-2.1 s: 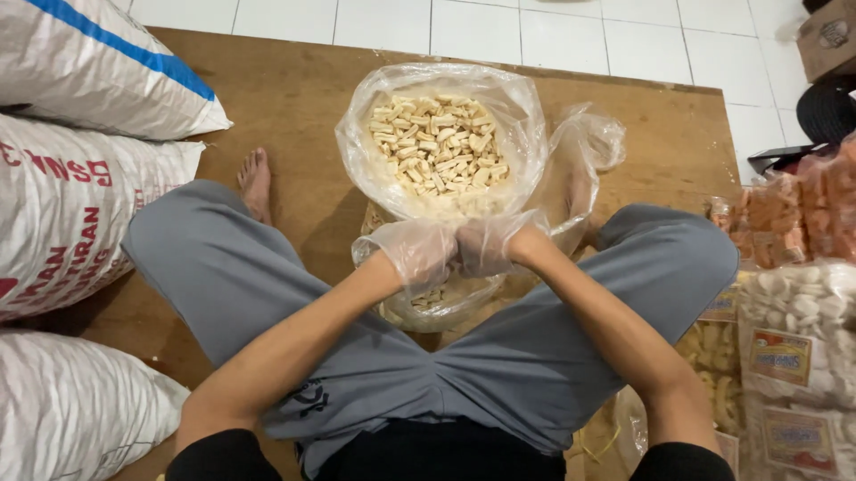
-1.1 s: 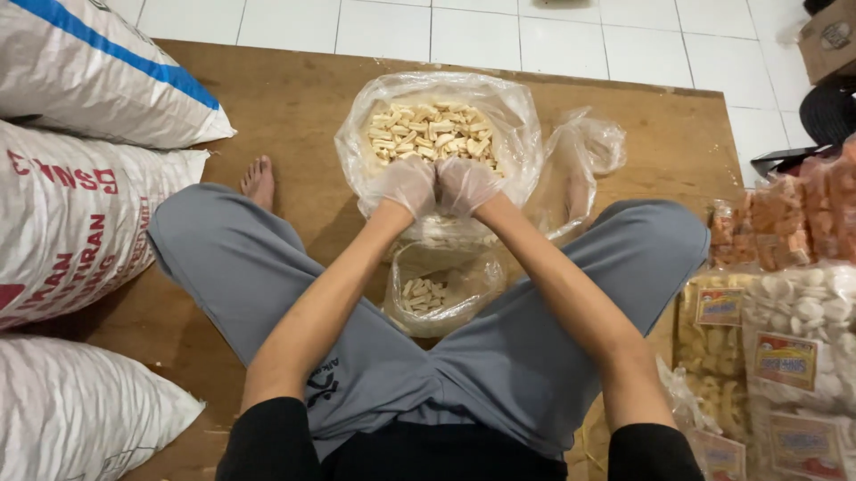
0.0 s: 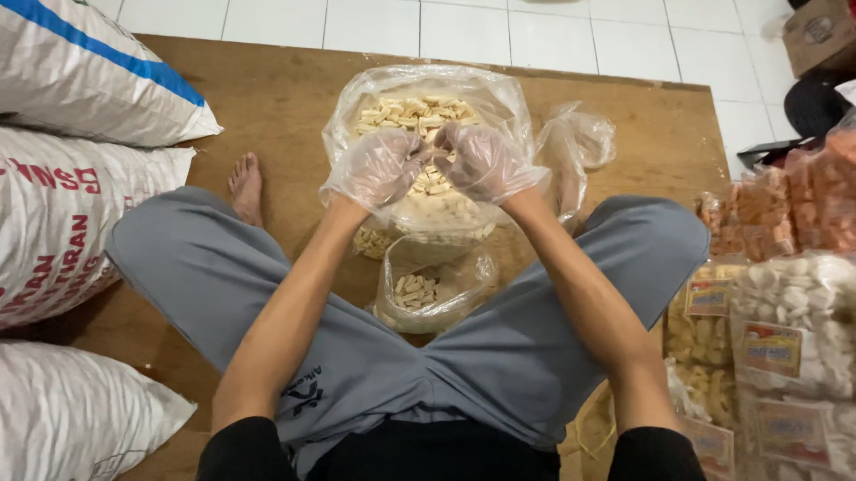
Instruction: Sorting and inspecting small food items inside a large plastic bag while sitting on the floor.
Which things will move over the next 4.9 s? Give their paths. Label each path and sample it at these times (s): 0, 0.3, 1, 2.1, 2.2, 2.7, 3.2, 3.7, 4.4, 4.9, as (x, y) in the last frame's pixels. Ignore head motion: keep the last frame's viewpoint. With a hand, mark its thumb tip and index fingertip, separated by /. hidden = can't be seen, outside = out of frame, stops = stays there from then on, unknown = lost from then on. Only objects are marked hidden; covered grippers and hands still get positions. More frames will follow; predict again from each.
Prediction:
handful of pale yellow snack sticks: (431, 154) (439, 222) (424, 160) (433, 223) (433, 231) (437, 258) (431, 168) (435, 160) (456, 191) (441, 221)
left hand: (423, 171)/(419, 168) (436, 238)/(429, 234) (414, 162)/(411, 166) (435, 233)/(449, 211) (431, 242)/(445, 218) (442, 223)/(439, 220) (422, 187)/(420, 177) (424, 169)/(419, 171) (435, 216)/(427, 213) (435, 244)/(416, 240)
right hand: (435, 165)/(440, 152) (451, 246)/(456, 230) (417, 176)/(420, 180) (442, 232)/(438, 219) (438, 238)/(436, 225) (421, 248)/(423, 235) (416, 183)/(424, 171) (426, 179)/(440, 168) (442, 202)/(445, 193) (446, 235)/(444, 227)

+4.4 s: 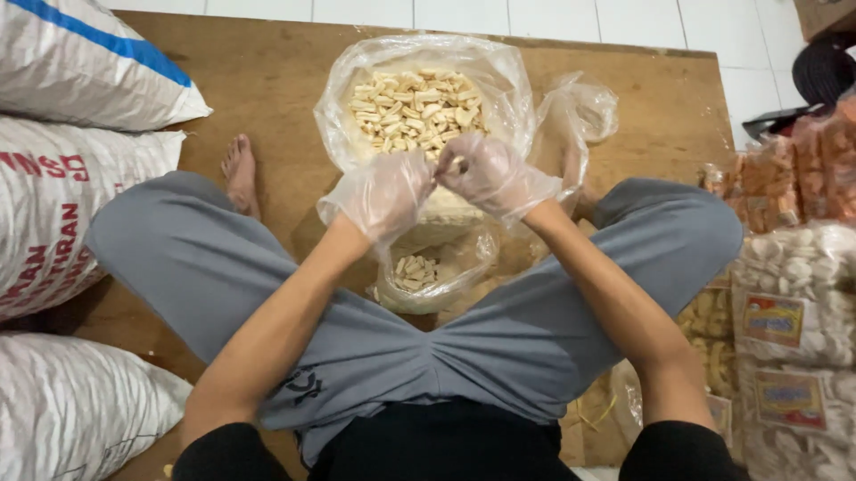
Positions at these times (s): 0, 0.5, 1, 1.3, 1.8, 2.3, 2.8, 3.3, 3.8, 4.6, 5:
handful of pale yellow snack sticks: (448, 168) (433, 200) (431, 152) (425, 150) (416, 134) (428, 220) (420, 145) (421, 143) (415, 144) (438, 183) (433, 200)
left hand: (428, 195)/(419, 192) (428, 224)/(407, 221) (417, 162)/(411, 165) (420, 145)/(415, 154) (413, 151)/(399, 143) (426, 235)/(412, 231) (408, 165)/(403, 152) (417, 156)/(410, 161) (410, 148)/(404, 152) (429, 184)/(418, 190) (427, 205)/(408, 210)
right hand: (434, 181)/(437, 171) (439, 214)/(437, 207) (451, 168)/(454, 162) (431, 164)/(433, 157) (413, 143)/(417, 138) (444, 241)/(441, 221) (428, 153)/(429, 141) (410, 177)/(413, 155) (409, 172)/(414, 154) (441, 196)/(444, 190) (457, 216)/(452, 200)

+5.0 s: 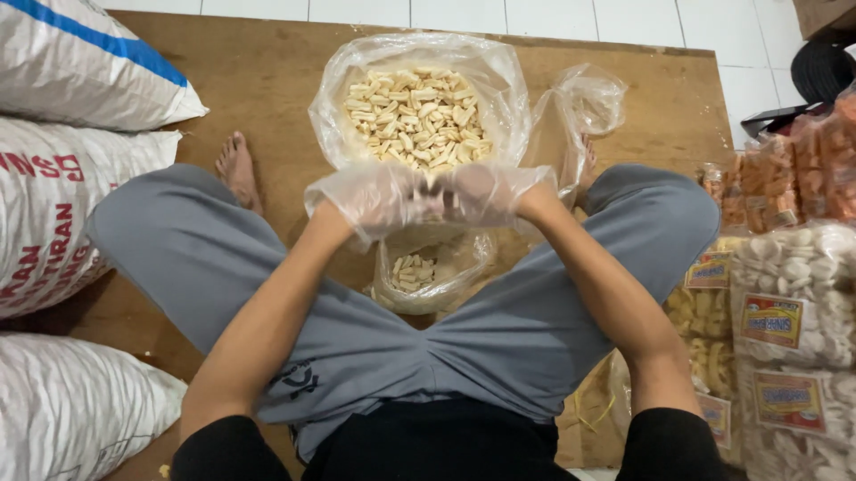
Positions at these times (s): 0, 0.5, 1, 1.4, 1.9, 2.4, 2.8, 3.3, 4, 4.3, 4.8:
handful of pale yellow snack sticks: (433, 198) (420, 145) (425, 139) (426, 125) (439, 226) (432, 150) (426, 137) (422, 133) (434, 195) (433, 149) (424, 136)
left hand: (426, 202)/(407, 208) (414, 185)/(408, 173) (414, 144)/(413, 153) (426, 138)/(416, 135) (422, 212)/(410, 208) (412, 167)/(395, 172) (413, 148)/(410, 144) (419, 143)/(416, 142) (431, 221)/(435, 220) (416, 178)/(410, 164) (417, 133)/(417, 141)
right hand: (458, 214)/(452, 199) (406, 161)/(412, 143) (410, 144)/(416, 137) (417, 131)/(418, 127) (445, 247)/(458, 239) (443, 167)/(457, 163) (417, 154)/(426, 145) (416, 150)/(419, 139) (445, 219)/(445, 210) (448, 166)/(446, 155) (409, 151)/(410, 140)

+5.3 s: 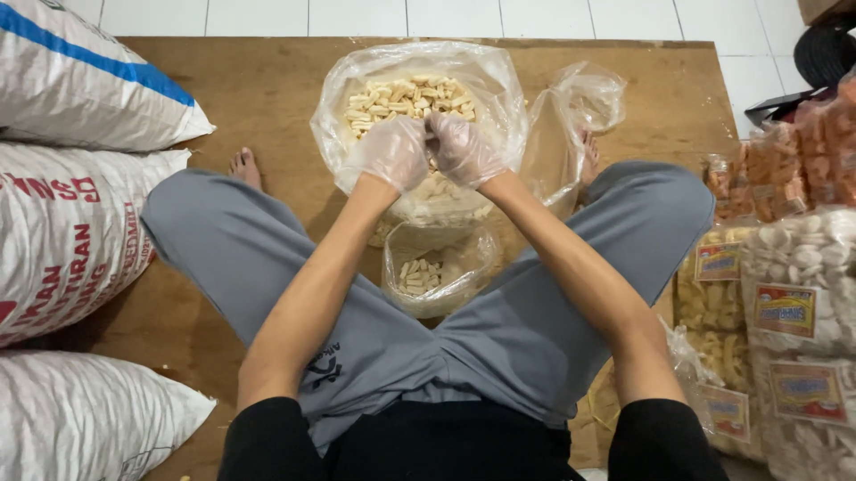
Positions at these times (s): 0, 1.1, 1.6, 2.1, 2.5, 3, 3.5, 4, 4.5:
handful of pale yellow snack sticks: (431, 139) (422, 173) (418, 153) (417, 153) (430, 175) (421, 167) (416, 144) (419, 146) (428, 157)
left hand: (418, 147)/(411, 149) (409, 204)/(400, 198) (406, 156)/(400, 153) (421, 163)/(413, 163) (432, 192)/(420, 190) (413, 185)/(406, 176) (409, 142)/(405, 142) (402, 151)/(410, 146) (425, 167)/(415, 183)
right hand: (420, 145)/(423, 138) (427, 194)/(430, 181) (426, 165)/(424, 144) (422, 167)/(427, 155) (432, 187)/(441, 181) (432, 192)/(429, 162) (401, 164)/(417, 156) (418, 159)/(434, 159) (439, 176)/(444, 177)

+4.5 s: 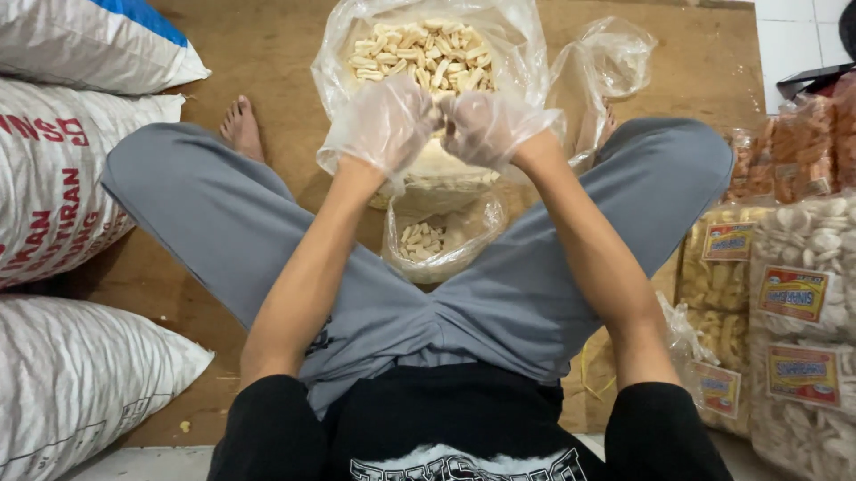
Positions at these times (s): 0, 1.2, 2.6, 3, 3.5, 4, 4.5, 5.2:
handful of pale yellow snack sticks: (440, 115) (425, 111) (439, 87) (441, 98) (439, 118) (436, 105) (443, 158) (425, 117)
left hand: (436, 125)/(425, 142) (420, 112)/(414, 116) (420, 84)/(430, 74) (446, 98)/(436, 93) (423, 141)/(416, 129) (432, 119)/(428, 114) (437, 179)/(435, 173) (415, 128)/(408, 127)
right hand: (450, 136)/(456, 138) (443, 124)/(437, 102) (442, 88)/(442, 85) (450, 101)/(458, 115) (443, 134)/(442, 125) (436, 121)/(443, 122) (449, 179)/(453, 170) (440, 109)/(446, 96)

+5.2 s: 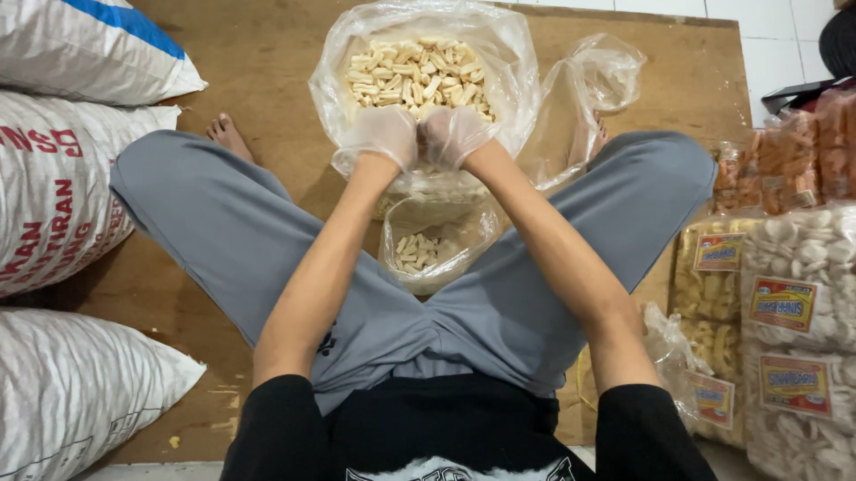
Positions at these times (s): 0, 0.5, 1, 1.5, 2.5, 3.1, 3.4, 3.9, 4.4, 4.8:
handful of pale yellow snack sticks: (420, 127) (417, 109) (439, 151) (432, 122) (428, 108) (426, 138) (428, 131) (425, 126) (430, 130) (439, 162)
left hand: (411, 138)/(403, 137) (418, 111)/(422, 107) (433, 165)/(433, 166) (412, 138)/(404, 124) (377, 120)/(410, 108) (406, 154)/(400, 155) (406, 153)/(399, 151) (412, 130)/(409, 125) (437, 135)/(414, 146) (427, 171)/(418, 171)
right hand: (435, 120)/(442, 107) (428, 123)/(406, 77) (449, 176)/(449, 169) (436, 145)/(437, 128) (432, 107)/(427, 116) (441, 171)/(439, 154) (426, 154)/(432, 135) (424, 139)/(435, 128) (435, 137)/(432, 141) (447, 187)/(450, 181)

